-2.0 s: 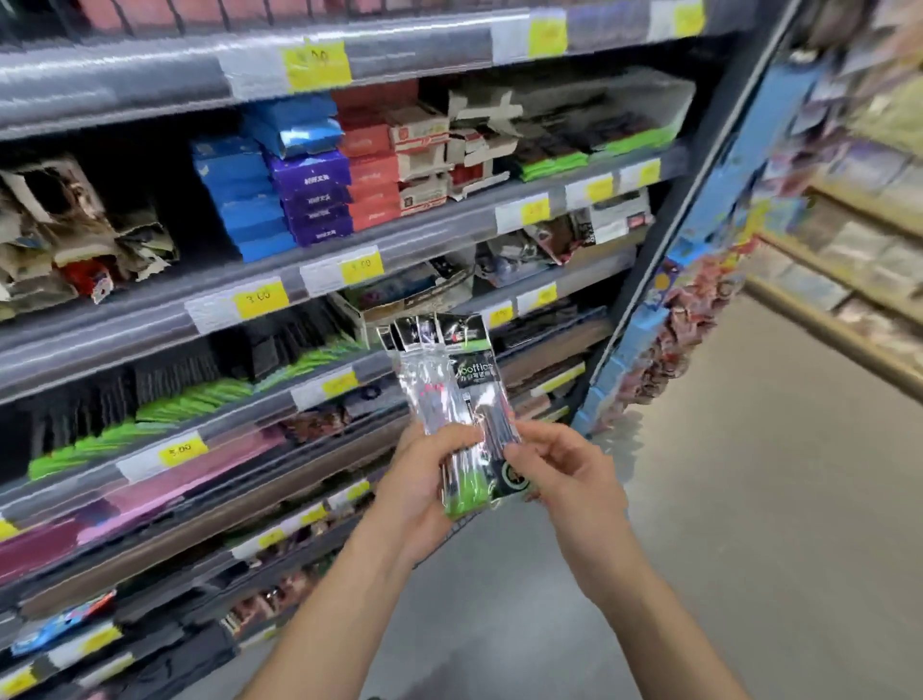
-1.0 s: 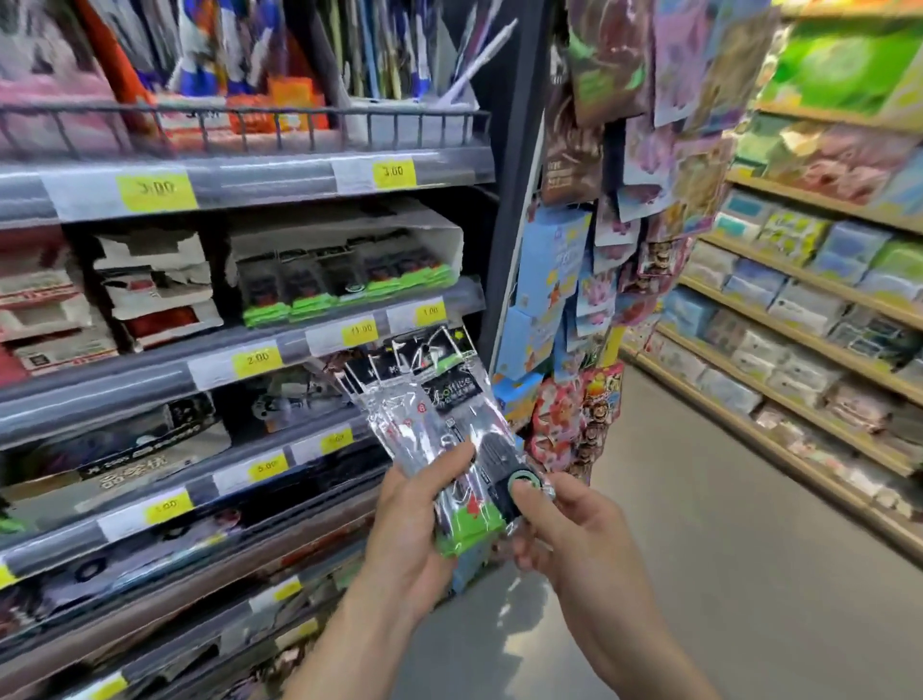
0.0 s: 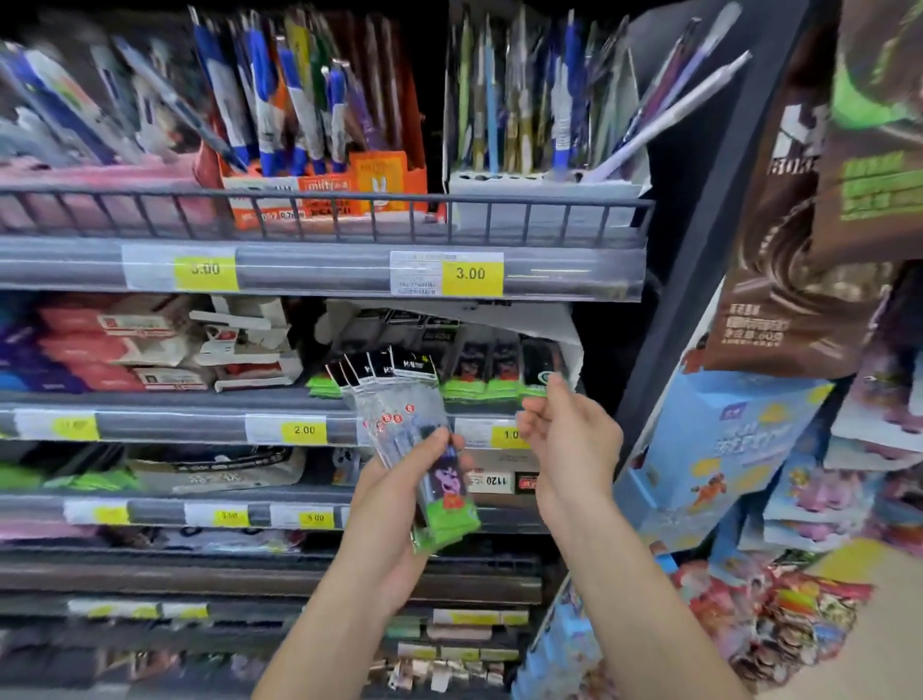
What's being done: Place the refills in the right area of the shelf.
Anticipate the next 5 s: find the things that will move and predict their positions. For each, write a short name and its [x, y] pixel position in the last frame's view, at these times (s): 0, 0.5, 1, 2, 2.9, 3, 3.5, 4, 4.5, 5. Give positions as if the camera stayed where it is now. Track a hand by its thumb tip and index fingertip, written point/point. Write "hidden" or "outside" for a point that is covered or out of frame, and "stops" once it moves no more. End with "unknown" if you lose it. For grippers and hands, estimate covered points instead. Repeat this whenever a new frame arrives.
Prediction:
bunch of green-edged refill packs: [411, 447] [424, 441] [397, 446] [377, 434] [371, 444] [377, 447] [367, 445] [378, 441] [344, 414] [315, 426]
Peppa Pig refill pack: [437, 459] [446, 445] [450, 433] [468, 414] [501, 356] stops
Peppa Pig refill pack: hidden hidden hidden hidden hidden hidden [405, 426] [436, 423] [421, 393] [431, 349]
left hand: [452, 437]/[458, 433] [449, 417]/[462, 420] [442, 443]/[456, 432] [419, 428]/[425, 415] [409, 433]/[421, 432] [409, 430]/[426, 435] [411, 441]/[431, 435] [432, 439]/[428, 429] [375, 404]/[394, 405] [341, 418]/[364, 425]
right hand: [550, 378]/[542, 390] [539, 401]/[538, 390] [457, 468]/[469, 420] [503, 464]/[498, 458] [497, 395]/[488, 381] [500, 390]/[493, 377] [445, 466]/[434, 440] [463, 469]/[449, 481] [452, 421]/[442, 434] [440, 405]/[464, 371]

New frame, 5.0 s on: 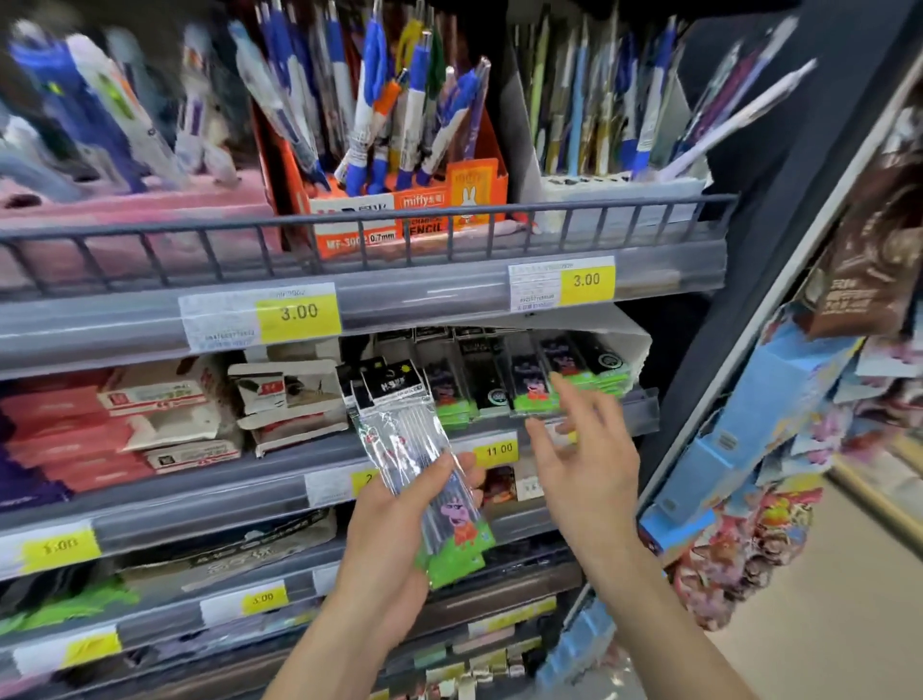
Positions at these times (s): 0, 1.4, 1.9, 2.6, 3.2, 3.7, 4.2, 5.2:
bunch of green-edged refill packs: [418, 469] [431, 436] [431, 451] [427, 449] [421, 462] [428, 439] [427, 425] [435, 388]
Peppa Pig refill pack: hidden [492, 404] [482, 407] [485, 381] [484, 364] [494, 363] stops
left hand: [451, 454]/[469, 456] [495, 415]/[485, 418] [470, 421]/[483, 426] [477, 420]/[473, 418] [452, 430]/[453, 440] [447, 418]/[455, 423] [449, 408]/[462, 432] [444, 421]/[430, 394]
right hand: [536, 418]/[554, 379] [520, 449]/[518, 413] [513, 450]/[514, 414] [515, 395]/[516, 381] [495, 408]/[483, 390] [467, 489]/[464, 426] [461, 457]/[461, 425] [470, 399]/[466, 373]

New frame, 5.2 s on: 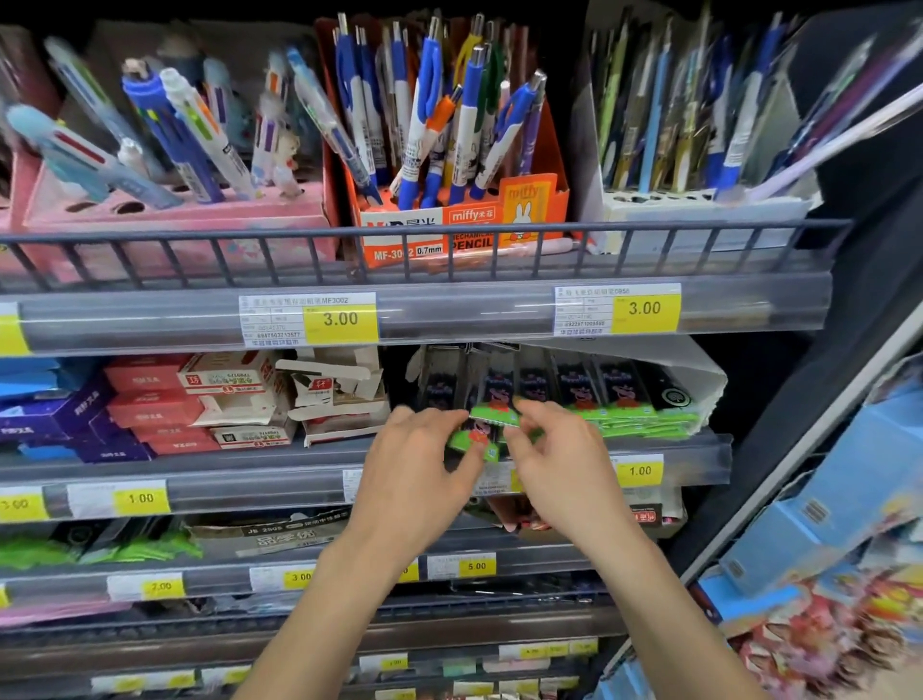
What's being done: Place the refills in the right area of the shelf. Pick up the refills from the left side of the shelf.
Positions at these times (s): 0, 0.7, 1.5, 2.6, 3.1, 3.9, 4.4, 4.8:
bunch of green-edged refill packs: [483, 401] [473, 392] [459, 395] [459, 395] hidden hidden hidden hidden
left hand: [481, 438]/[471, 409] [474, 429]/[465, 397] [493, 448]/[474, 410] [195, 632]/[201, 614] [56, 620]/[57, 553] outside outside outside
right hand: [510, 420]/[511, 391] [511, 429]/[507, 406] [588, 423]/[586, 400] [384, 569]/[376, 559] [93, 592]/[105, 548] [35, 552]/[72, 551] outside outside

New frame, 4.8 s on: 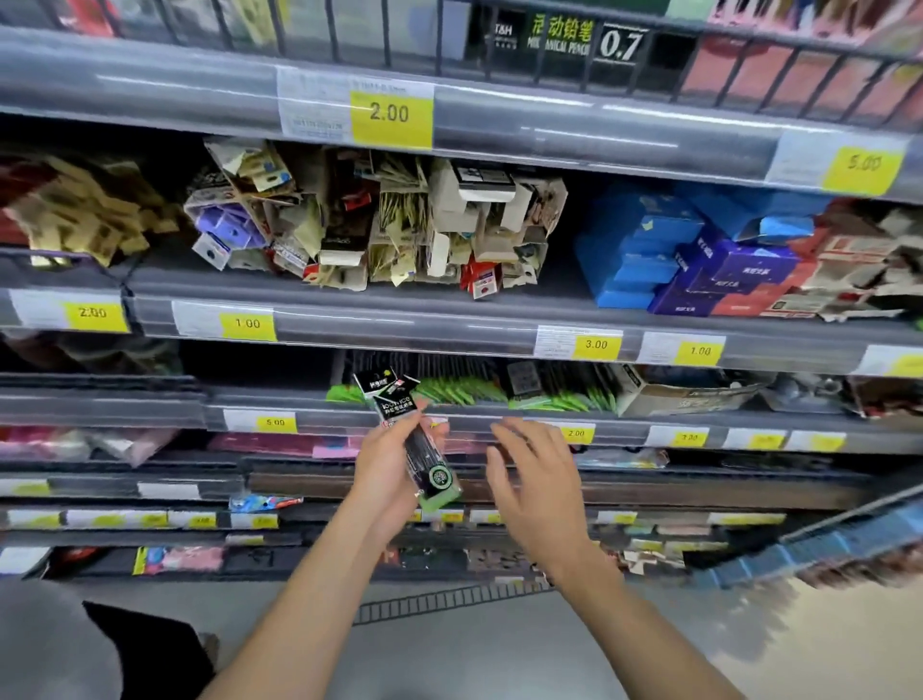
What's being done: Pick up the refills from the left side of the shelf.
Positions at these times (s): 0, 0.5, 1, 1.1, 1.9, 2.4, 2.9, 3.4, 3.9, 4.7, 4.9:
black refill pack with round logo: [412, 440] [408, 449] [431, 431] [435, 425] [424, 453] [387, 485] [394, 481] hidden hidden hidden hidden
bunch of Peppa Pig refill packs: hidden hidden [483, 380] [468, 396] [419, 424] [379, 443] [386, 441] [420, 413] [413, 439] [683, 540] [884, 627]
left hand: [422, 411]/[435, 409] [426, 421]/[436, 419] [446, 401]/[457, 405] [443, 390]/[464, 398] [451, 417]/[458, 418] [412, 440]/[412, 444] [421, 441]/[419, 444] [417, 381]/[438, 397] [425, 402]/[447, 416] [727, 581]/[717, 560] outside/[896, 665]
right hand: [495, 448]/[499, 426] [471, 390]/[474, 376] [506, 400]/[504, 386] [495, 423]/[489, 407] [464, 452]/[453, 441] [443, 396]/[456, 375] [480, 393]/[479, 401] [467, 426]/[462, 418] [465, 461]/[469, 422] [729, 582]/[726, 578] outside

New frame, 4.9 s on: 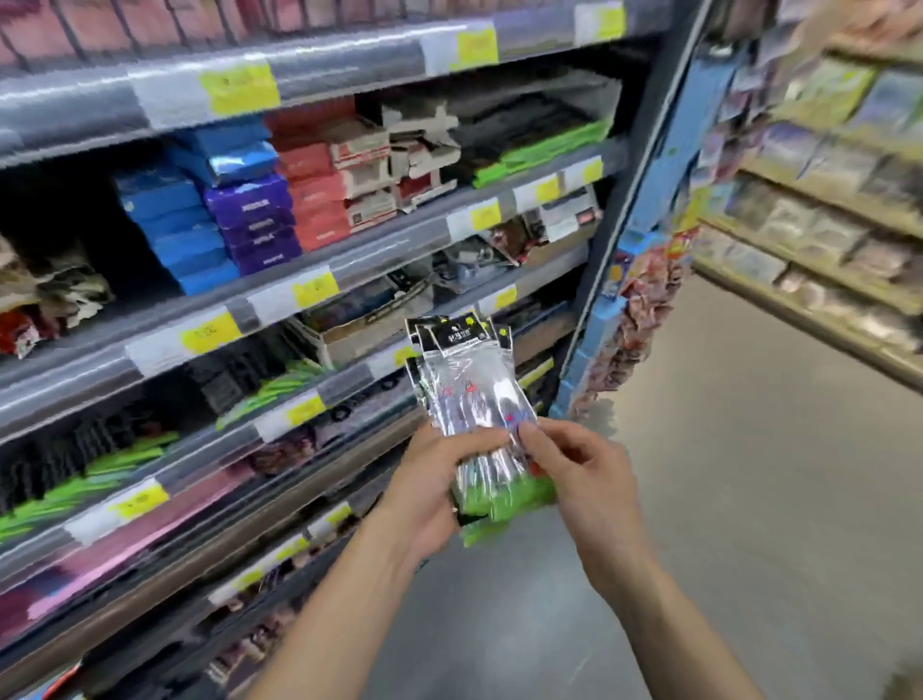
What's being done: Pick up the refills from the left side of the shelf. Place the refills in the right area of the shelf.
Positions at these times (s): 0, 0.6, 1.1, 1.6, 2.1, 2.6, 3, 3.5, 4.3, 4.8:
black refill pack with round logo: hidden hidden hidden hidden hidden [600, 188] [589, 186] [572, 183] [573, 169] [565, 183]
bunch of Peppa Pig refill packs: [476, 419] [629, 299] [616, 207] [593, 182] [601, 182] [590, 161] [575, 162] [566, 161] [569, 152] [556, 160]
Peppa Pig refill pack: hidden [672, 279] [652, 174] [619, 109] [595, 111] stops
Peppa Pig refill pack: hidden hidden hidden hidden hidden hidden [575, 158] [580, 145] [566, 117] [566, 117]
left hand: [514, 450]/[511, 435] [694, 293]/[652, 285] [654, 184]/[611, 203] [631, 165]/[576, 180] [631, 163]/[584, 181] [618, 140]/[585, 164] [592, 153]/[587, 154] [596, 132]/[555, 158] [580, 132]/[578, 142] [579, 141]/[567, 156]
right hand: [521, 426]/[514, 426] [713, 314]/[710, 333] [683, 200]/[686, 209] [646, 125]/[654, 126] [612, 114]/[604, 127] [624, 126]/[623, 119] [632, 138]/[634, 143] [621, 147]/[626, 157] [602, 131]/[601, 133] [614, 148]/[604, 140]

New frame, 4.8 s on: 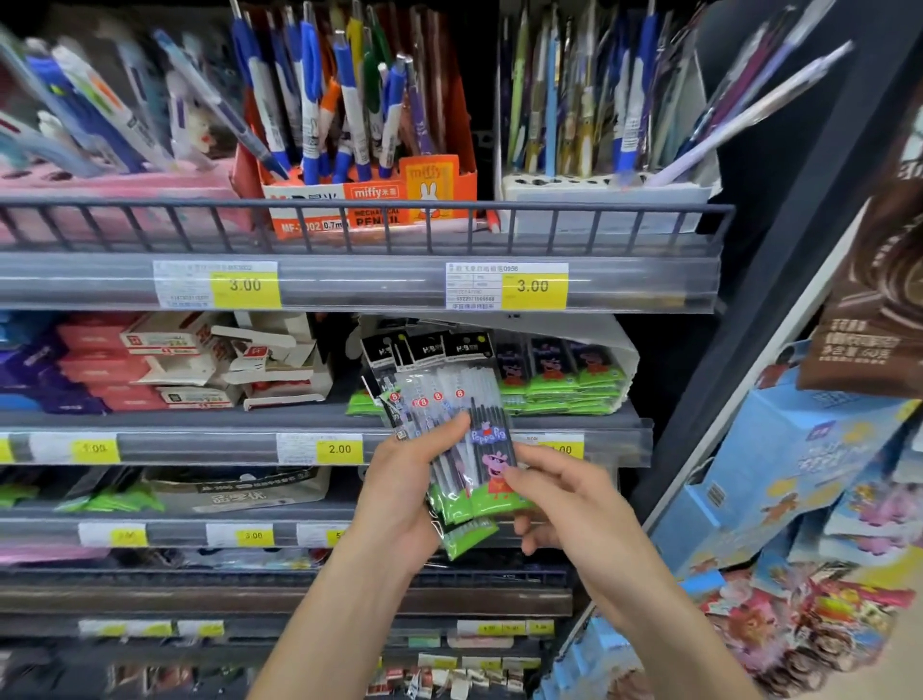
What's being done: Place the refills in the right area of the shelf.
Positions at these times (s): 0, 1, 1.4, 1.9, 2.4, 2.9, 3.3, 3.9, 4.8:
black refill pack with round logo: [430, 469] [412, 476] [406, 475] [412, 478] [426, 479] [397, 497] [343, 480] [310, 495] [350, 487]
bunch of Peppa Pig refill packs: [437, 430] [424, 444] [422, 442] [428, 445] [444, 443] [411, 451] [361, 430] [331, 442] [368, 425]
Peppa Pig refill pack: [485, 426] [507, 370] [518, 369] [510, 366] [500, 364] stops
Peppa Pig refill pack: hidden hidden hidden hidden hidden [445, 440] [414, 426] [443, 371] [440, 368]
left hand: [475, 422]/[483, 425] [450, 424]/[452, 418] [431, 432]/[448, 426] [439, 437]/[466, 436] [450, 437]/[469, 428] [424, 446]/[444, 444] [377, 444]/[393, 437] [342, 452]/[365, 447] [354, 430]/[400, 436]
right hand: [500, 465]/[489, 444] [503, 398]/[501, 400] [526, 403]/[530, 408] [526, 386]/[529, 367] [559, 388]/[562, 367] [469, 472]/[454, 473] [438, 467]/[418, 473] [455, 391]/[464, 399] [406, 439]/[407, 428]

